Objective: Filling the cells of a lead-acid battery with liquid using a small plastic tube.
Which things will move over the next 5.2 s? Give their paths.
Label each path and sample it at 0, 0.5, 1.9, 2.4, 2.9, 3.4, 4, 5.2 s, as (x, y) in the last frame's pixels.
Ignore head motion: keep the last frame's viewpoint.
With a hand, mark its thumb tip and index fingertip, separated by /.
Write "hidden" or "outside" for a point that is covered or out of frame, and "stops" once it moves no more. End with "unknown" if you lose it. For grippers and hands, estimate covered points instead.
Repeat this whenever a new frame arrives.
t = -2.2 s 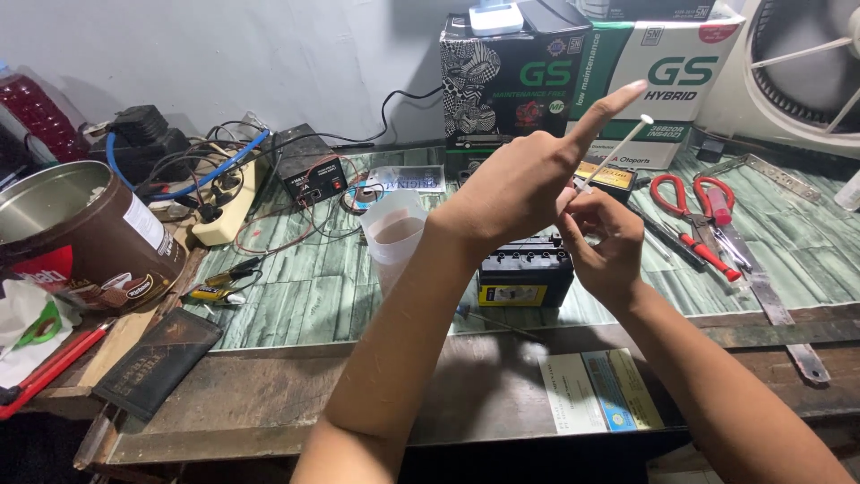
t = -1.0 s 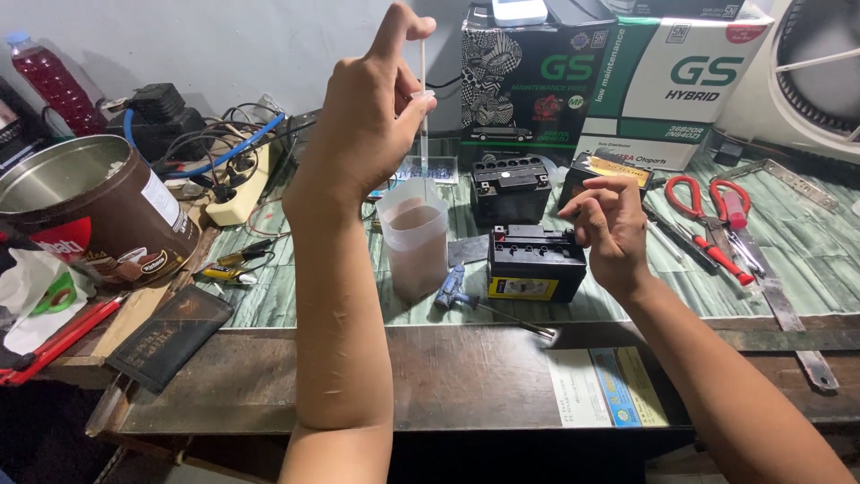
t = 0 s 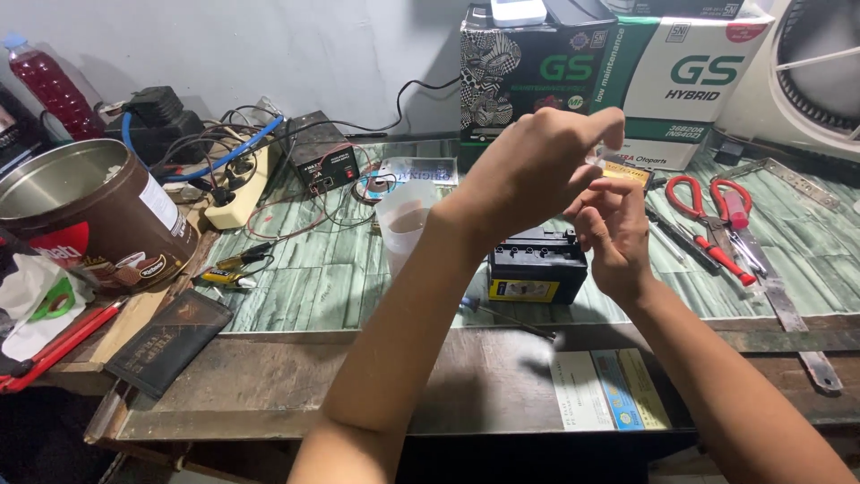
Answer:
small plastic syringe with white plunger: (589, 164) (569, 208) (541, 220) (539, 220) (540, 218) (538, 219) (542, 215) (546, 213)
left hand: (591, 171)/(606, 144) (610, 181)/(635, 150) (555, 199)/(570, 193) (562, 194)/(575, 190) (543, 177)/(564, 192) (547, 184)/(562, 194) (549, 167)/(569, 175) (550, 174)/(573, 170)
right hand: (588, 209)/(593, 192) (562, 221)/(567, 221) (527, 238)/(526, 238) (527, 236)/(527, 232) (538, 225)/(531, 233) (537, 224)/(536, 224) stops

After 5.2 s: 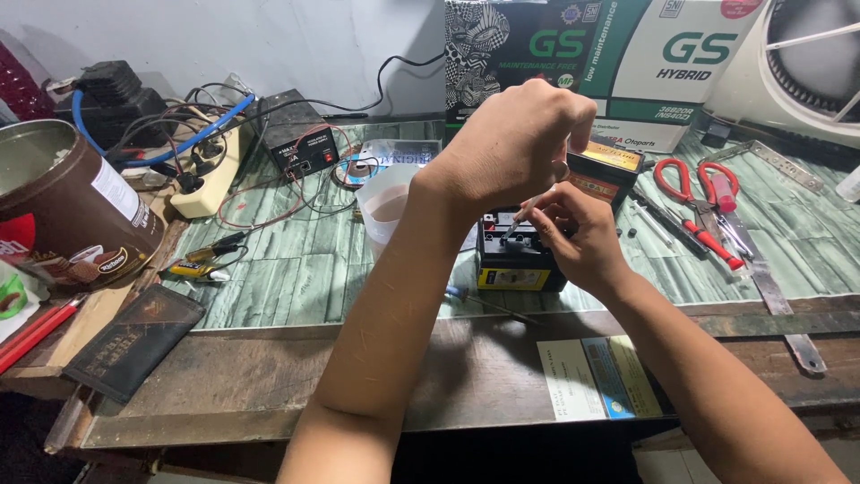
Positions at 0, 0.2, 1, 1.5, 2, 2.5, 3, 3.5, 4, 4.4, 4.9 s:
small plastic syringe with white plunger: (537, 199) (537, 199) (542, 195) (542, 197) (542, 197) (545, 194) (549, 192) (553, 187) (548, 191) (550, 190) (554, 185)
left hand: (543, 158)/(568, 154) (544, 152)/(572, 151) (546, 141)/(577, 142) (547, 157)/(562, 167) (565, 153)/(564, 162) (565, 147)/(580, 149) (569, 150)/(583, 142) (585, 160)/(592, 129) (572, 152)/(580, 137) (577, 147)/(585, 132) (582, 146)/(594, 126)

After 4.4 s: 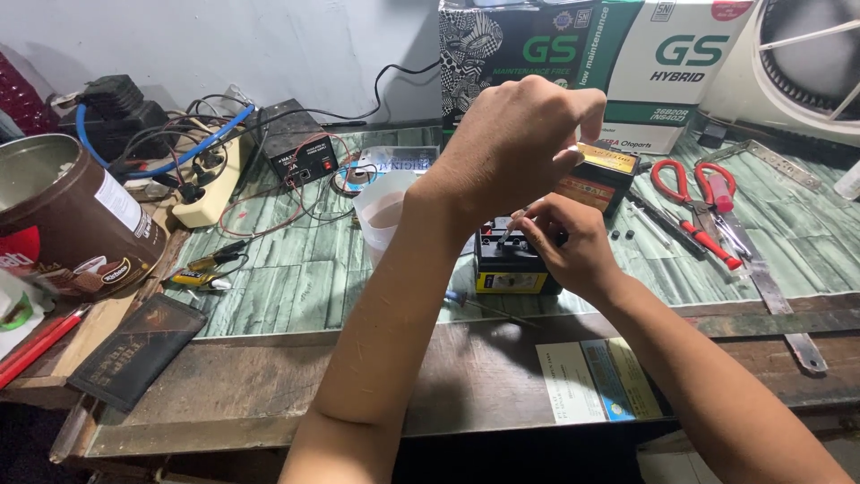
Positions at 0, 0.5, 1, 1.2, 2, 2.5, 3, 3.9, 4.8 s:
small plastic syringe with white plunger: (544, 194) (549, 190) (564, 173) (591, 172) (398, 58) (405, 81) (410, 122) (404, 142) (554, 195)
left hand: (569, 152)/(576, 136) (573, 150)/(584, 130) (566, 161)/(601, 128) (579, 187)/(589, 155) (412, 57)/outside (411, 80)/outside (419, 113)/(414, 46) (416, 113)/(413, 102) (594, 182)/(593, 169)
right hand: (516, 221)/(521, 222) (515, 224)/(522, 222) (525, 217)/(530, 218) (555, 205)/(555, 210) (553, 203)/(555, 191) (548, 206)/(552, 203) (543, 208)/(550, 207) (542, 208)/(547, 208) (539, 208)/(541, 208)

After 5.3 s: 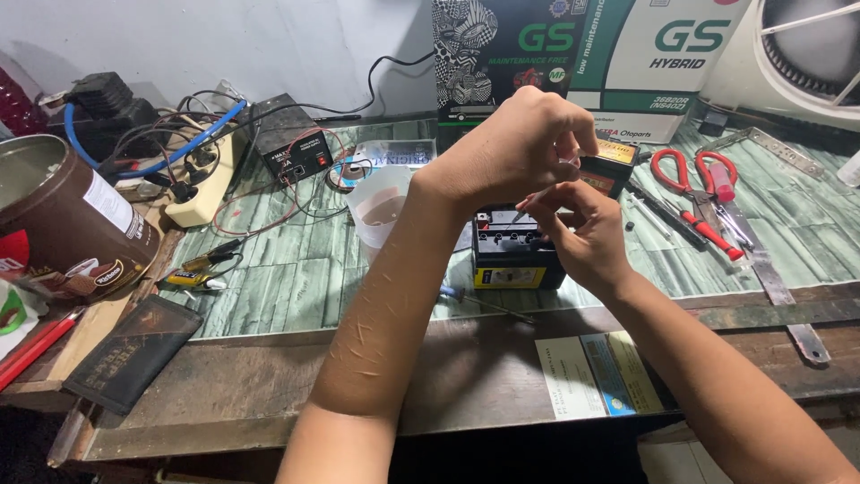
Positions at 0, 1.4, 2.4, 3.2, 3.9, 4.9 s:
small plastic syringe with white plunger: (543, 194) (523, 199) (525, 197) (527, 194) stops
left hand: (586, 177)/(583, 166) (534, 178)/(556, 154) (541, 172)/(564, 143) (546, 167)/(569, 133) (543, 170)/(562, 136) (550, 154)/(571, 123)
right hand: (530, 205)/(531, 206) (515, 212)/(515, 208) stops

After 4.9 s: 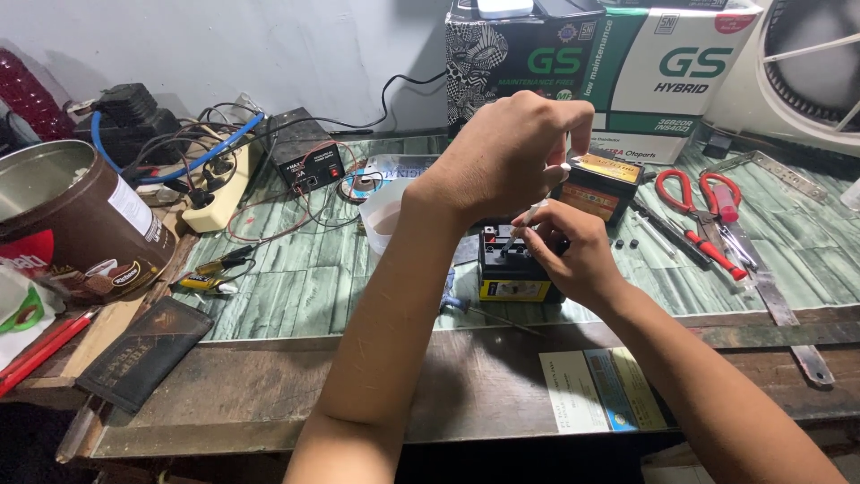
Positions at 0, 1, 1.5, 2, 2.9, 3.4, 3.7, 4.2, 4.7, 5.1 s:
small plastic syringe with white plunger: (537, 206) (530, 201) (534, 202) (539, 201) (533, 206) (535, 203) (542, 199) (560, 132) (454, 112) (445, 118)
left hand: (557, 171)/(577, 142) (552, 164)/(564, 161) (555, 171)/(572, 167) (549, 188)/(563, 175) (568, 149)/(574, 152) (576, 137)/(582, 142) (578, 144)/(581, 146) outside outside outside
right hand: (524, 229)/(519, 226) (524, 210)/(524, 207) (526, 203)/(529, 216) (539, 207)/(528, 212) (536, 206)/(525, 217) (536, 207)/(525, 220) (538, 207)/(528, 218) (532, 156)/(552, 145) (433, 138)/(463, 122) (426, 144)/(490, 27)

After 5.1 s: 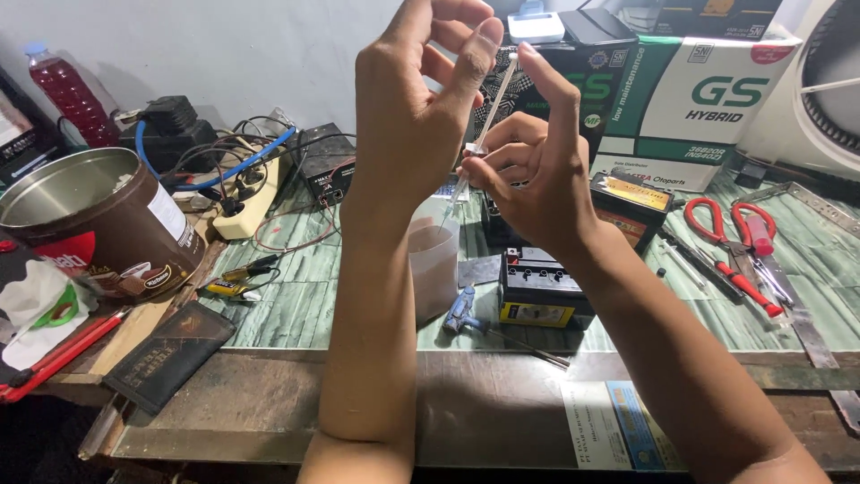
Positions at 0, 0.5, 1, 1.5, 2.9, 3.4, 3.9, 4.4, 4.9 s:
small plastic syringe with white plunger: (478, 144) (468, 166) (545, 140) (561, 202) (507, 232) stops
left hand: (493, 27)/(491, 23) (478, 29)/(478, 29) (491, 61)/(479, 72) (531, 202)/(514, 173) (497, 212)/(499, 209) (514, 219)/(515, 211) (520, 215)/(510, 200) (513, 207)/(516, 188) (505, 201)/(515, 181)
right hand: (458, 168)/(528, 59) (460, 171)/(500, 156) (548, 110)/(564, 78) (563, 195)/(573, 172) (503, 237)/(516, 232) (509, 240)/(520, 234) stops

